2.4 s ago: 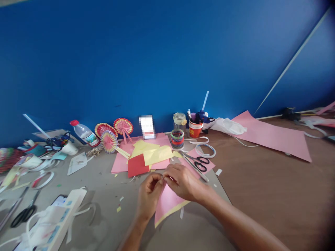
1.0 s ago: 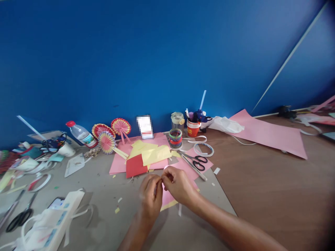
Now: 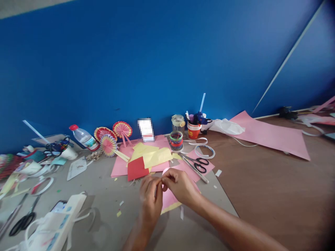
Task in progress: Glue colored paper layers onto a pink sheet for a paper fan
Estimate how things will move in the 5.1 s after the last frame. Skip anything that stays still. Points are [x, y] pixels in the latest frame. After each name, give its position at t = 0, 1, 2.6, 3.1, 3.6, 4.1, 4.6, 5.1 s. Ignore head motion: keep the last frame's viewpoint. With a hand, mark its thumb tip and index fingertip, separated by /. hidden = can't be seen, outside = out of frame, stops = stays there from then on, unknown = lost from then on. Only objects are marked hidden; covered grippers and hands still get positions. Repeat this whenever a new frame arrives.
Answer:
right hand: [165, 180]/[163, 184] [169, 182]/[165, 183] [169, 185]/[164, 187] [167, 186]/[166, 190] [168, 186]/[167, 189] [167, 187]/[167, 190] [169, 184]/[168, 187] [168, 184]/[169, 187]

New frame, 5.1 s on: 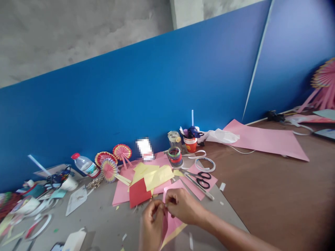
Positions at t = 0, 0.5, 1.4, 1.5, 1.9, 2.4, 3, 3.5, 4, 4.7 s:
pink sheet with yellow border: [174, 221] [173, 222] [171, 213] [170, 214] [171, 222] [164, 229] [172, 239] [152, 246] [166, 234] [194, 230]
short white tape backing strip: hidden hidden [193, 183] [133, 211] stops
long white tape backing strip: hidden hidden hidden hidden hidden [191, 187] [259, 180] stops
left hand: [164, 202]/[166, 212] [165, 203]/[165, 210] [147, 199]/[146, 198] [148, 199]/[147, 198] [154, 199]/[154, 198] [150, 202]/[149, 203] [160, 216]/[157, 220] [142, 212]/[143, 222] [141, 206]/[140, 211] [156, 206]/[156, 209]
right hand: [171, 207]/[171, 210] [171, 208]/[171, 210] [212, 182]/[212, 182] [228, 180]/[229, 181] [217, 190]/[210, 180] [192, 172]/[188, 182] [215, 194]/[198, 169] [182, 206]/[169, 198] [183, 201]/[182, 201] [200, 201]/[196, 199]

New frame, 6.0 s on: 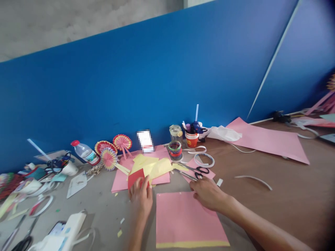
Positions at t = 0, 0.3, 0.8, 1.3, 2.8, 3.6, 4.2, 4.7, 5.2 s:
pink sheet with yellow border: [188, 220] [188, 220] [180, 223] stops
yellow paper rectangle: [158, 169] [159, 172] [169, 188] [175, 198] [171, 196] [171, 193] stops
left hand: [148, 185]/[148, 177] [147, 184]/[149, 182] [150, 185]/[153, 187] [156, 187]/[155, 193] [152, 203]/[161, 197] [154, 200]/[161, 194] [156, 199]/[161, 194] [157, 200]/[161, 196] [157, 201]/[160, 197]
right hand: [198, 194]/[196, 192] [194, 194]/[193, 192] [176, 176]/[174, 158] [182, 179]/[187, 184] [192, 194]/[184, 196] [192, 196]/[183, 197] [193, 195]/[184, 196] [192, 195]/[183, 194] [192, 195]/[182, 192]

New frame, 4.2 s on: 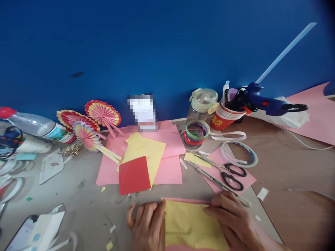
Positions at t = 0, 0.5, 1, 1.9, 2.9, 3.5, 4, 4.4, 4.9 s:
yellow paper rectangle: [194, 224] [193, 224] [193, 225] [192, 221] [191, 220] [191, 219] [192, 220] [190, 220] [179, 222]
right hand: [220, 214]/[206, 214] [219, 214]/[205, 211] [220, 213]/[202, 207] [220, 212]/[201, 202] [218, 209]/[205, 208] [218, 208]/[209, 210] [218, 208]/[211, 210] [208, 226]/[197, 211] [181, 218]/[176, 202]

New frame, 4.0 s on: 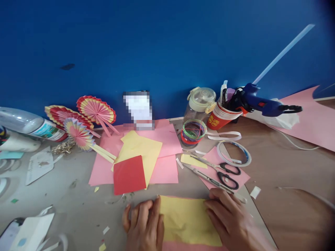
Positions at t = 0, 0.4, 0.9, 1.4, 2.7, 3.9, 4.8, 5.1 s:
pink sheet with yellow border: [191, 247] [191, 247] [191, 247] [191, 247] outside outside outside outside
yellow paper rectangle: [187, 220] [186, 220] [174, 221] [185, 222] outside outside [200, 248] [201, 249]
left hand: [158, 213]/[160, 198] [158, 213]/[161, 199] [158, 213]/[162, 199] [157, 214]/[160, 199] [188, 218]/[194, 221] [196, 225]/[196, 228] [189, 214]/[197, 208] [185, 210]/[191, 204]
right hand: [213, 207]/[206, 209] [203, 225]/[192, 211] [177, 218]/[172, 201] [206, 216]/[193, 201] [212, 221]/[207, 221] [236, 220]/[218, 191] [230, 161]/[227, 160] [246, 161]/[238, 160]

